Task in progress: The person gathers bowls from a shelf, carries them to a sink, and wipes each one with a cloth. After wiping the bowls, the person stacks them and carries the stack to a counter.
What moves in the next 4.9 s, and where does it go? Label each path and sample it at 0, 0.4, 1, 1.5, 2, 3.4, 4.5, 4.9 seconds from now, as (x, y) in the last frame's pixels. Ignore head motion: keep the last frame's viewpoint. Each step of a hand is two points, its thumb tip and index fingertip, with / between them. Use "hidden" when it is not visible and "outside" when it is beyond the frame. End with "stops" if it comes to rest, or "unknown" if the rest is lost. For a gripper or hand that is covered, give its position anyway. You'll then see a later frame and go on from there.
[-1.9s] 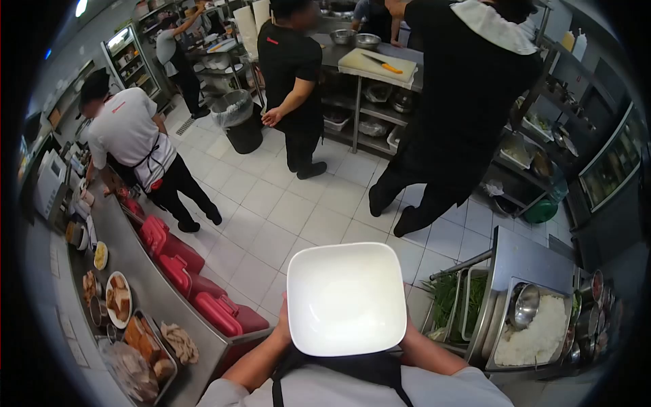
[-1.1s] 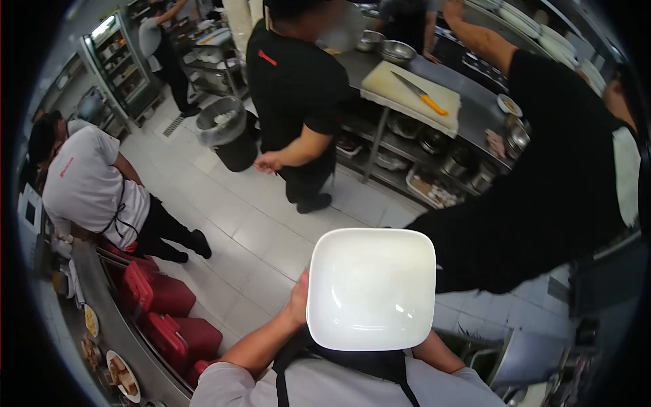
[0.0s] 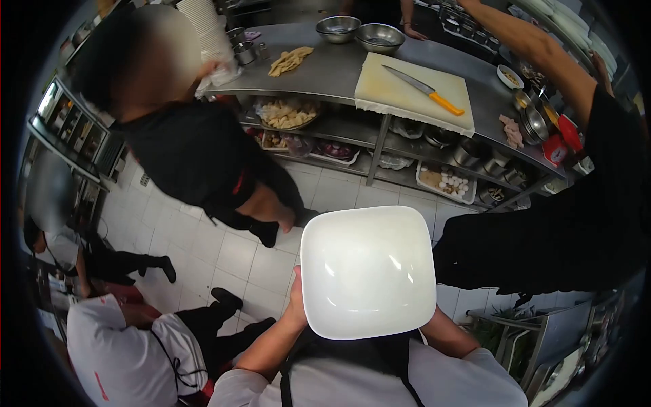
stack of white square bowls: (368, 272) (371, 167) (337, 72) (322, 71) (322, 67) (323, 45) stops
small stack of white square bowls: hidden hidden hidden hidden hidden (325, 43) outside outside
left hand: (296, 266)/(333, 256) (324, 151)/(343, 154) (308, 67)/(316, 68) (300, 72)/(310, 76) (298, 62)/(311, 64) (308, 38)/(307, 33) outside outside

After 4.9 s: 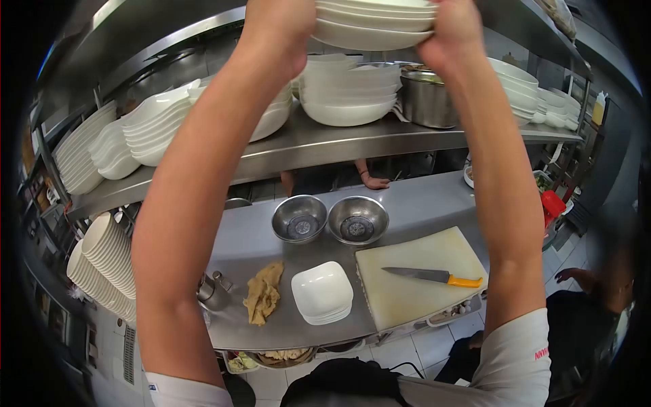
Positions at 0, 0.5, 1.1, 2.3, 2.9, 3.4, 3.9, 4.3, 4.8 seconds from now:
small stack of white square bowls: (372, 22) (356, 46) (349, 59) (320, 57) hidden hidden hidden hidden hidden
white square bowl: hidden hidden hidden (315, 44) (317, 42) (294, 13) (296, 47) stops
left hand: outside outside/(327, 9) outside/(312, 19) (284, 312)/(280, 307) (248, 298)/(249, 294) (246, 287)/(247, 283) (243, 294)/(245, 291) (246, 296)/(248, 292) (254, 306)/(255, 301)
right hand: outside (390, 19)/(377, 21) (378, 31)/(375, 37) (329, 49)/(339, 36) (335, 50)/(345, 41) (311, 21)/(321, 11) (300, 55)/(301, 42) (310, 61)/(315, 57) (296, 31)/(311, 27)

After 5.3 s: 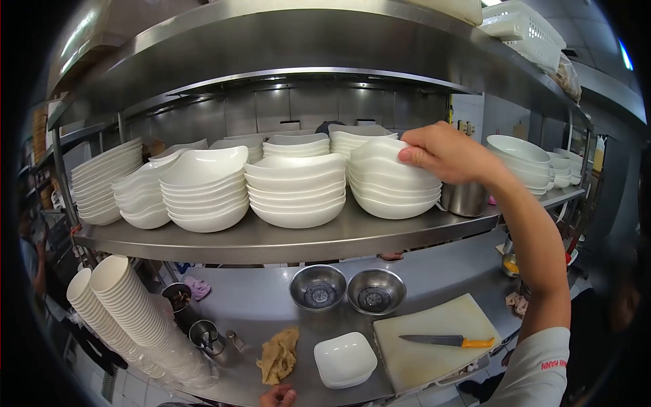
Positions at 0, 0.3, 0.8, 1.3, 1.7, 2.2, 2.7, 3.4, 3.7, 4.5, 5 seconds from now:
white square bowl: (392, 157) (392, 150) (394, 146) (289, 104) (283, 132) stops
white square bowl: (204, 168) (204, 168) (204, 168) (204, 168) (204, 168) (204, 168) (189, 171) (182, 171) (200, 122) (183, 148) (183, 148)
white square bowl: hidden hidden hidden hidden hidden hidden hidden hidden (203, 174) (203, 174) (172, 158)
left hand: (296, 391)/(292, 386) (292, 388)/(290, 382) (291, 380)/(289, 376) (282, 371)/(280, 365) (265, 377)/(266, 371) (267, 374)/(266, 369) (270, 377)/(269, 373) (263, 380)/(263, 375) (260, 377)/(260, 371) (248, 377)/(248, 372) (252, 379)/(252, 373)
right hand: (401, 161)/(417, 157) (406, 159)/(414, 151) (409, 161)/(416, 142) (294, 112)/(302, 96) (284, 140)/(285, 123) (271, 133)/(286, 129) (195, 194)/(223, 177) (185, 185)/(201, 167) (206, 130)/(218, 116) (186, 162)/(204, 158) (180, 163)/(201, 157)

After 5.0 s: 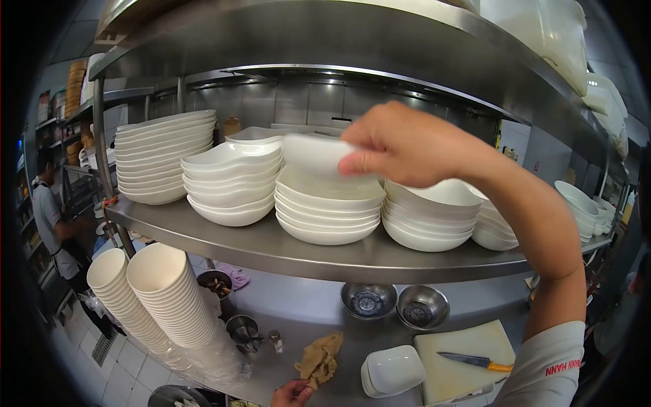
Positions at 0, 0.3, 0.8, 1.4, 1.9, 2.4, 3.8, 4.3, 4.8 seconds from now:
white square bowl: (323, 155) (322, 120) (296, 143) stops
white square bowl: (330, 188) (330, 188) (330, 188) (328, 159) (246, 111) (236, 135) hidden hidden hidden
left hand: (311, 389)/(309, 383) (311, 391)/(309, 384) (301, 394)/(297, 387) (320, 404)/(315, 399) (287, 396)/(285, 388) (254, 400)/(254, 394) outside/(285, 401) (361, 384)/(358, 372) (377, 375)/(366, 354)
right hand: (344, 167)/(360, 163) (330, 127)/(343, 126) (302, 167)/(326, 161) (350, 173)/(375, 166) (265, 119)/(268, 115) (246, 143)/(258, 135) (453, 277)/(426, 245) (419, 362)/(418, 348) (413, 372)/(412, 352)

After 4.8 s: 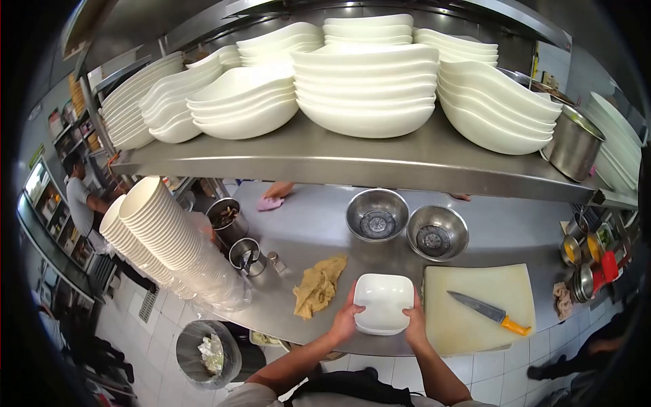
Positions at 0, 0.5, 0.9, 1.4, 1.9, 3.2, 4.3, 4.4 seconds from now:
small stack of white square bowls: (384, 302) (385, 301) (380, 304) (200, 49) (251, 48) (221, 75) (181, 91) (181, 91)
left hand: (362, 309)/(357, 283) (362, 312)/(362, 280) (352, 321)/(344, 275) (115, 54)/(136, 42) (181, 35)/(197, 34) (215, 102)/(193, 80) (360, 310)/(354, 290) (360, 311)/(355, 289)
right hand: (405, 313)/(411, 287) (408, 311)/(413, 285) (410, 320)/(426, 278) outside (282, 9)/(271, 14) (222, 68)/(243, 59) (397, 320)/(406, 305) (396, 320)/(406, 305)

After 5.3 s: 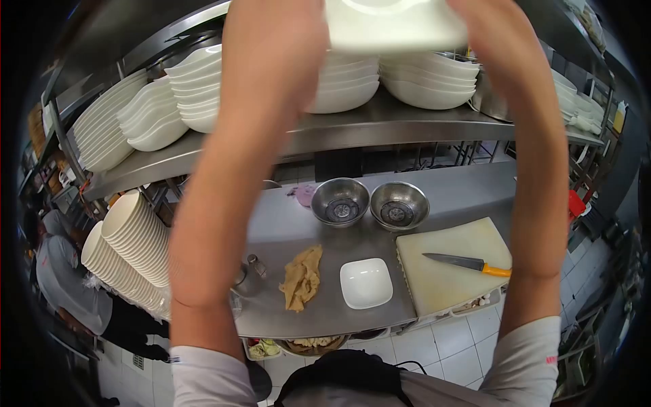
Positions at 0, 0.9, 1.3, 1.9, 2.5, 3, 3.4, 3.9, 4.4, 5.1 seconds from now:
stack of white square bowls: (366, 283) (366, 283) (366, 283) (366, 283) (366, 283) (366, 283) (412, 242) (455, 27) (453, 54) (443, 50)
small stack of white square bowls: (395, 24) (339, 36) (315, 40) (306, 36) (324, 35) stops
left hand: outside outside outside (217, 48)/(209, 61) (205, 85)/(213, 75) (352, 288)/(345, 284) (376, 250)/(370, 214) (416, 2)/(416, 12) (435, 40)/(418, 40) (445, 42)/(392, 32)
right hand: outside (370, 23)/(370, 36) (344, 62)/(357, 46) (322, 30)/(336, 34) (457, 1)/outside (386, 283)/(383, 292) (443, 242)/(440, 231) (474, 29)/(477, 35) (463, 48)/(466, 54) (457, 39)/(460, 51)

